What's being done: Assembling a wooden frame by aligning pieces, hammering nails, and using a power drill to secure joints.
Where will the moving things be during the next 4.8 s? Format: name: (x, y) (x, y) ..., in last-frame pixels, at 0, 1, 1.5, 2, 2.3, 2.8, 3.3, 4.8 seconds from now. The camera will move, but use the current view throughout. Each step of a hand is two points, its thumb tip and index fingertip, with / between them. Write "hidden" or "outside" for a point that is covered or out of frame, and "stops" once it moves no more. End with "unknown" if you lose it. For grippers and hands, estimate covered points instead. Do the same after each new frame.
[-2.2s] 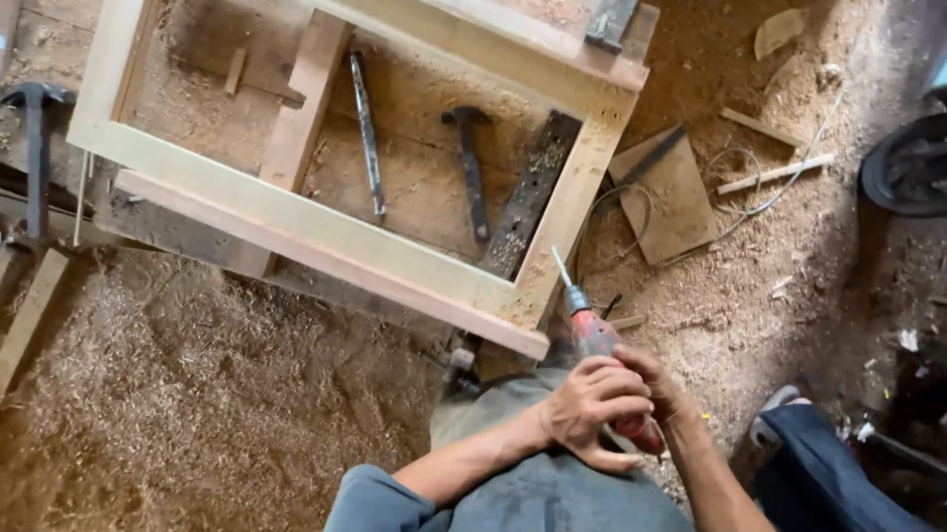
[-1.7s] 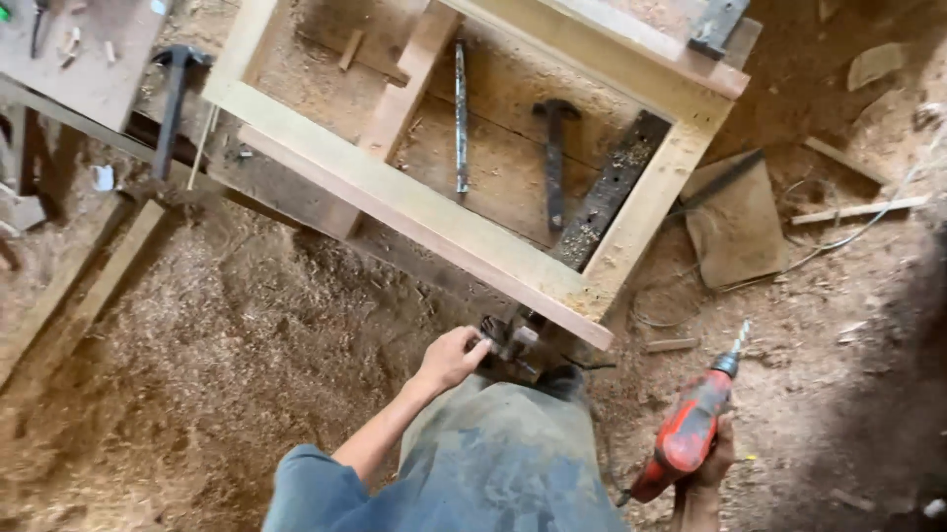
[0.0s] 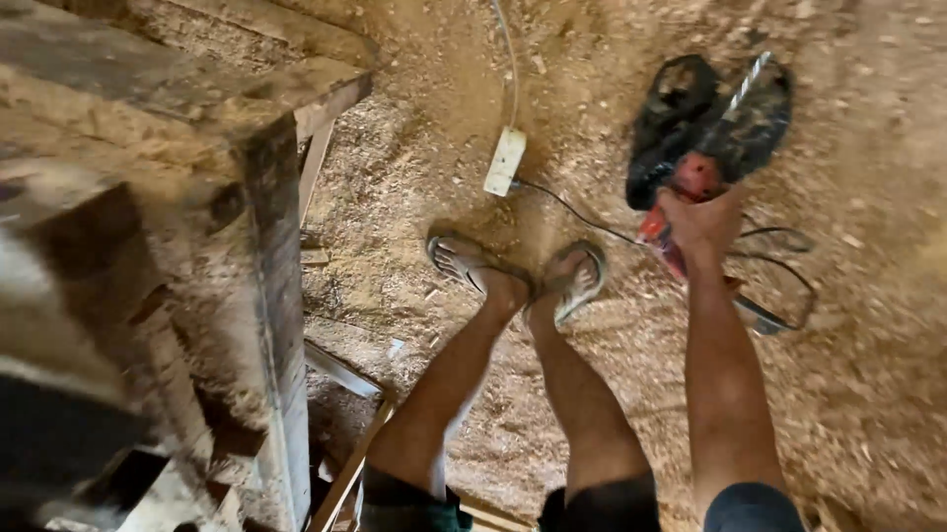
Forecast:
red power drill: (692, 189) (706, 209) stops
left hand: (222, 251)/(227, 229) outside outside outside outside outside outside outside
right hand: (665, 194)/(730, 182) (512, 506)/(550, 497) outside outside outside outside outside outside

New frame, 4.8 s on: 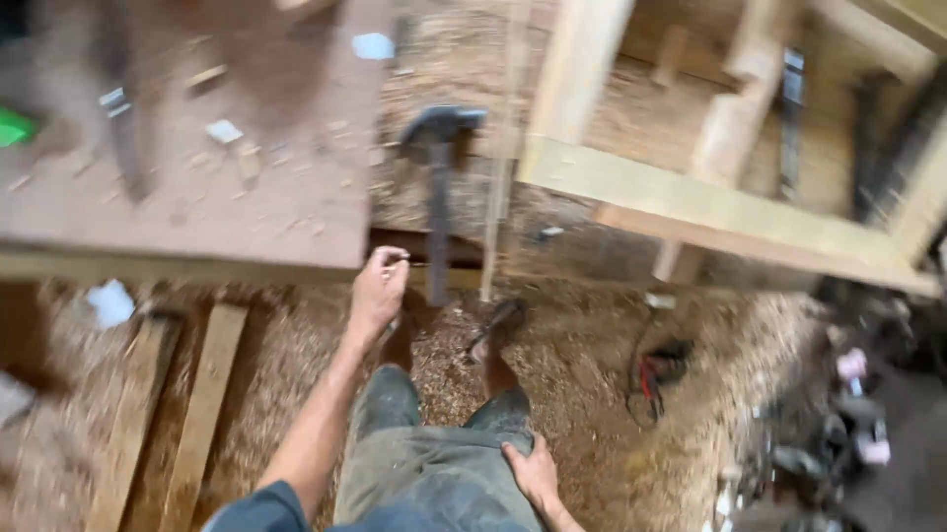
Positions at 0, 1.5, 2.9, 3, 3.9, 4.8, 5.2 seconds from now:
claw hammer: (866, 140) (912, 120) outside outside outside outside outside
bunch of small wooden pegs: (392, 265) (852, 210) hidden hidden outside outside outside
left hand: (400, 262)/(402, 254) (865, 220)/(867, 196) unknown
right hand: (507, 441)/(530, 431) (884, 185)/(892, 176) outside outside outside outside outside

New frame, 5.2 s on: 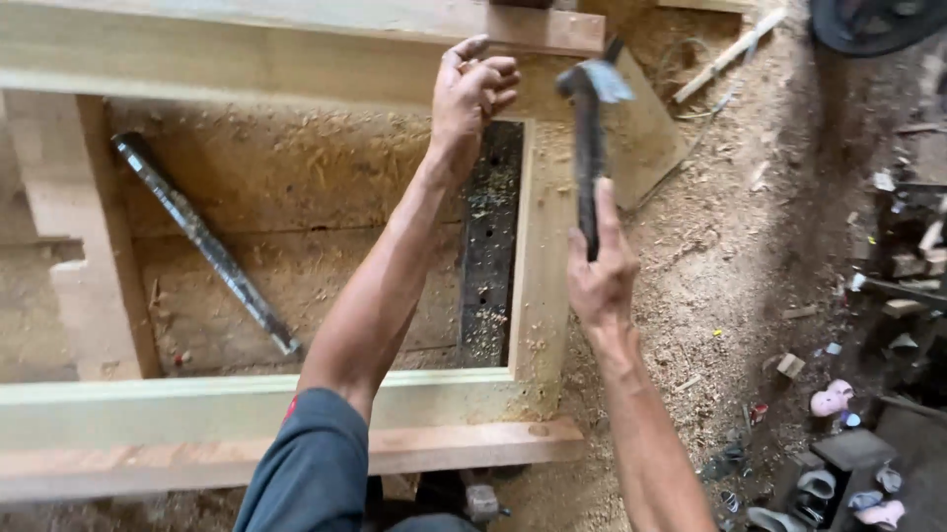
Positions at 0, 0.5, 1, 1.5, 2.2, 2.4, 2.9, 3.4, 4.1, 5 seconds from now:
claw hammer: (589, 148) (589, 236) (589, 249) (627, 146) (847, 239) (634, 133) (773, 130) (814, 263) (743, 186) (612, 188)
bunch of small wooden pegs: (499, 80) (482, 97) hidden hidden hidden hidden (476, 136) (479, 139) (467, 136) (465, 135)
small wooden peg: hidden (526, 80) (587, 82) (593, 92) (575, 101) (575, 101) (575, 101) (575, 101) (575, 101) hidden
left hand: (500, 75)/(485, 41) (525, 102)/(523, 72) (574, 94)/(580, 74) (581, 100)/(586, 85) (524, 159)/(502, 136) (504, 164)/(494, 157) (486, 160)/(471, 147) (481, 163)/(466, 146) (474, 162)/(464, 143) (481, 152)/(472, 136)
right hand: (578, 226)/(612, 189) (569, 305)/(606, 276) (574, 314)/(607, 279) (620, 229)/(652, 183) (808, 242)/(928, 276) (613, 226)/(649, 162) (686, 203)/(674, 238) (698, 237)/(685, 241) (641, 223)/(653, 220) (592, 251)/(594, 252)

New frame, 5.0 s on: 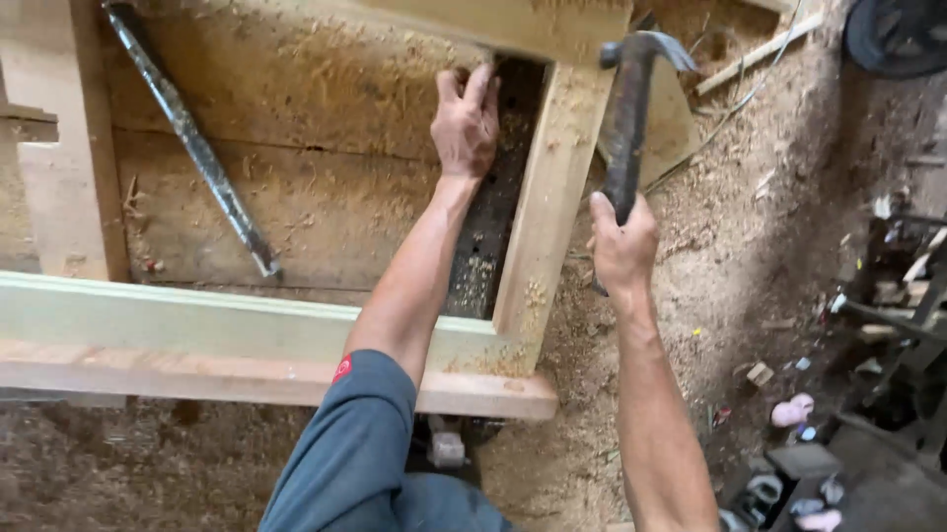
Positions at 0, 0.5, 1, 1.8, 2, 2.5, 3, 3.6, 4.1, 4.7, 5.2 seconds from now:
claw hammer: (629, 133) (630, 439) (557, 478) (537, 439) (531, 449) (599, 507) (627, 399) (659, 428) (555, 370) (747, 457) (560, 372)
bunch of small wooden pegs: (482, 62) (486, 269) (502, 359) (498, 345) (486, 347) (447, 355) hidden hidden hidden (646, 462) (624, 467)
left hand: (497, 83)/(489, 65) (479, 255)/(489, 245) (509, 368)/(513, 360) (509, 353)/(512, 349) (498, 362)/(497, 351) (451, 360)/(447, 340) (439, 358)/(433, 349) (431, 339)/(416, 329) (428, 479)/(399, 439) (666, 465)/(641, 450) (636, 469)/(623, 459)
right hand: (599, 198)/(600, 202) (595, 460)/(585, 468) (520, 520)/(513, 527) (500, 488)/(510, 490) (504, 510)/(513, 512) outside (657, 465)/(660, 444) (640, 461)/(632, 471) (602, 401)/(610, 399) (662, 450)/(661, 454) (606, 396)/(621, 387)

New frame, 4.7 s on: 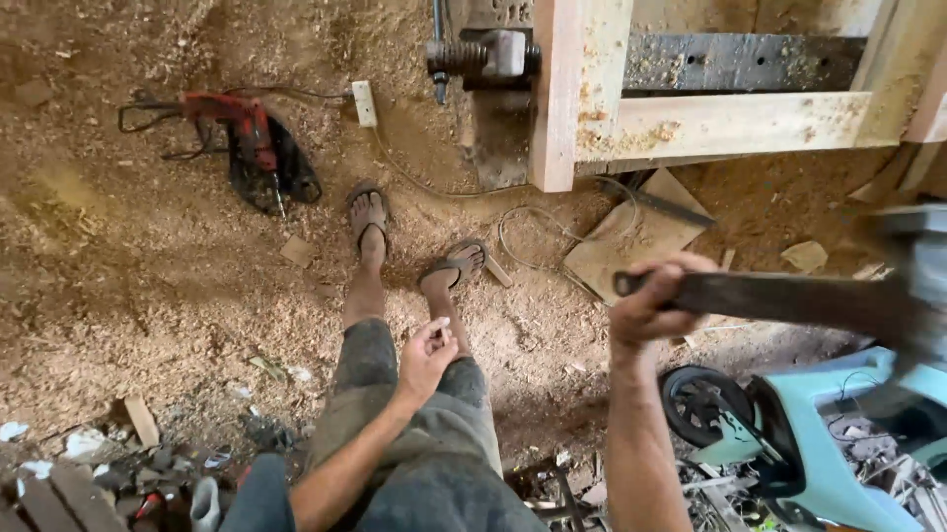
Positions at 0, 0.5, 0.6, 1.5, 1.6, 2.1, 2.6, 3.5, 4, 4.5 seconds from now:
claw hammer: (792, 300) (620, 163) (664, 152) (576, 309) (556, 347) (604, 286) (640, 207) (630, 207) (635, 207) (712, 193)
bunch of small wooden pegs: (441, 328) (457, 297) (455, 280) (573, 228) (582, 230) (613, 137) (609, 132) hidden hidden hidden
left hand: (457, 345)/(446, 320) (467, 308)/(461, 294) (467, 297)/(460, 276) (569, 229)/(575, 219) (575, 239)/(585, 222) (617, 134)/(604, 152) (610, 123)/(586, 146) (592, 236)/(573, 211) (589, 171)/(577, 171) (603, 163)/(565, 151)
right hand: (679, 257)/(663, 263) (594, 225)/(603, 239) (620, 225)/(626, 233) (554, 347)/(547, 361) (538, 372)/(531, 379) (579, 338)/(575, 340) (626, 276)/(627, 283) (618, 277)/(627, 286) (620, 269)/(636, 283) (656, 265)/(667, 264)

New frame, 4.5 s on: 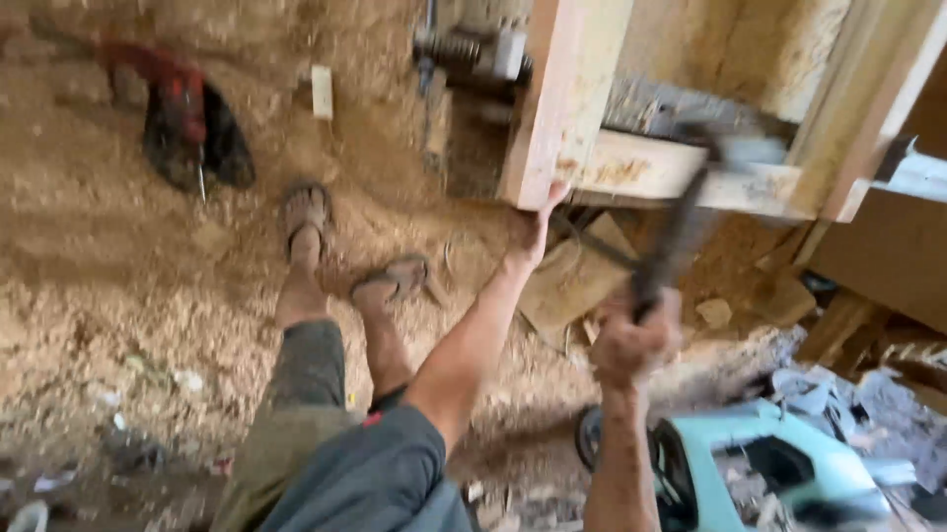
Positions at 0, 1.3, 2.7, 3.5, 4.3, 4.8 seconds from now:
claw hammer: (681, 222) (722, 294) (676, 85) stops
metal clamp screw with handle: (428, 44) (428, 44) (417, 30) (425, 8) (415, 97) outside
left hand: (579, 177)/(537, 163) (581, 176)/(541, 162) outside outside (425, 61)/(423, 51) (446, 7)/outside
right hand: (622, 288)/(632, 289) (610, 287)/(618, 287) (390, 59)/(403, 76) (411, 79)/(396, 94) (412, 182)/(414, 196) outside

